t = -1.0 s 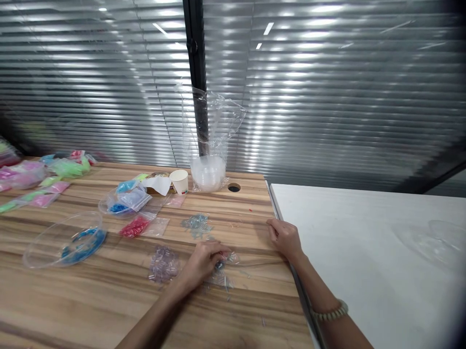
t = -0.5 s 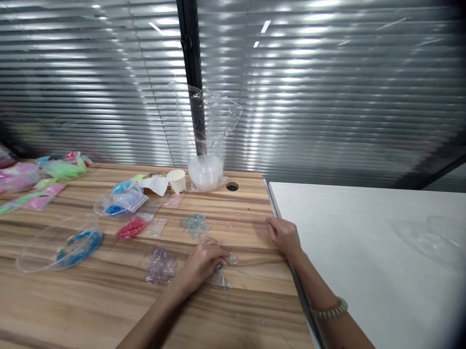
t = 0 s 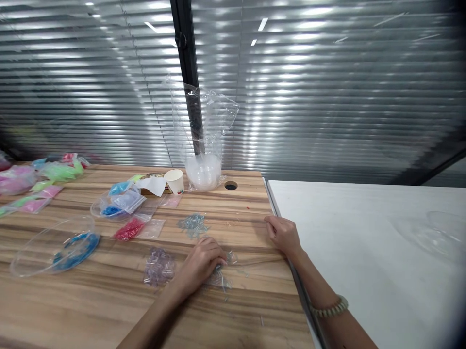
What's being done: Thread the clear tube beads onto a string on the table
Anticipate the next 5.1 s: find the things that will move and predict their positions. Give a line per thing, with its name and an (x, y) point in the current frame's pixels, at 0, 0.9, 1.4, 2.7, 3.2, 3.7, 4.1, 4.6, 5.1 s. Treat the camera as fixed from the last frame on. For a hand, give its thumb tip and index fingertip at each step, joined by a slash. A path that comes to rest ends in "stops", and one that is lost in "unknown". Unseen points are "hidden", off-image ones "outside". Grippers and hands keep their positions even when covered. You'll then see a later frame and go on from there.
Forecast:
left hand: (227, 256)/(226, 265) (211, 248)/(217, 253) unknown

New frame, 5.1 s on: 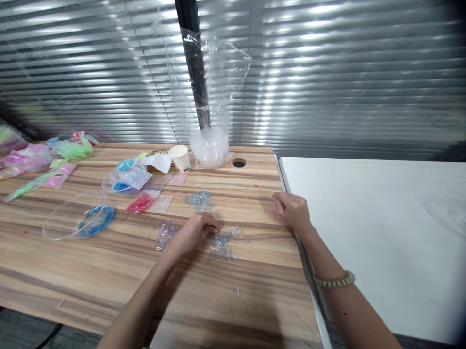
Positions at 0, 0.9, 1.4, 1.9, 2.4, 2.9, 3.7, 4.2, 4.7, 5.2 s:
left hand: (214, 228)/(220, 237) (222, 226)/(227, 234) (220, 224)/(228, 229) (226, 224)/(234, 225) (235, 212)/(237, 213) (233, 220)/(235, 221) (220, 267)/(225, 238) (215, 262)/(210, 231) (207, 267)/(200, 233) (188, 266)/(173, 232)
right hand: (280, 198)/(273, 200) (280, 197)/(273, 199) (279, 197)/(273, 201) (280, 197)/(273, 202) (278, 197)/(271, 201) (278, 198)/(271, 202) (243, 233)/(234, 225) (243, 232)/(234, 223) (240, 225)/(232, 216) (233, 230)/(225, 219)

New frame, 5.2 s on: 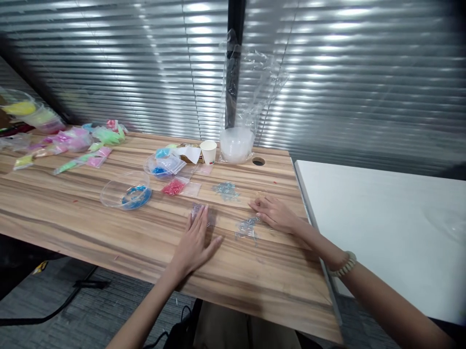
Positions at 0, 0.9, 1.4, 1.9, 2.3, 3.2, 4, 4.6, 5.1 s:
left hand: (220, 239)/(209, 209) (229, 254)/(235, 231) (231, 253)/(242, 228) (233, 238)/(246, 221) (235, 237)/(248, 220) (237, 237)/(248, 219) (235, 232)/(243, 215) (236, 234)/(242, 218) (241, 211)/(243, 195)
right hand: (257, 214)/(248, 206) (244, 215)/(233, 209) (255, 223)/(245, 221) (255, 234)/(248, 233) (253, 239)/(247, 238) (253, 231)/(249, 230) (252, 232)/(248, 228) (257, 221)/(251, 219) (261, 214)/(257, 219)

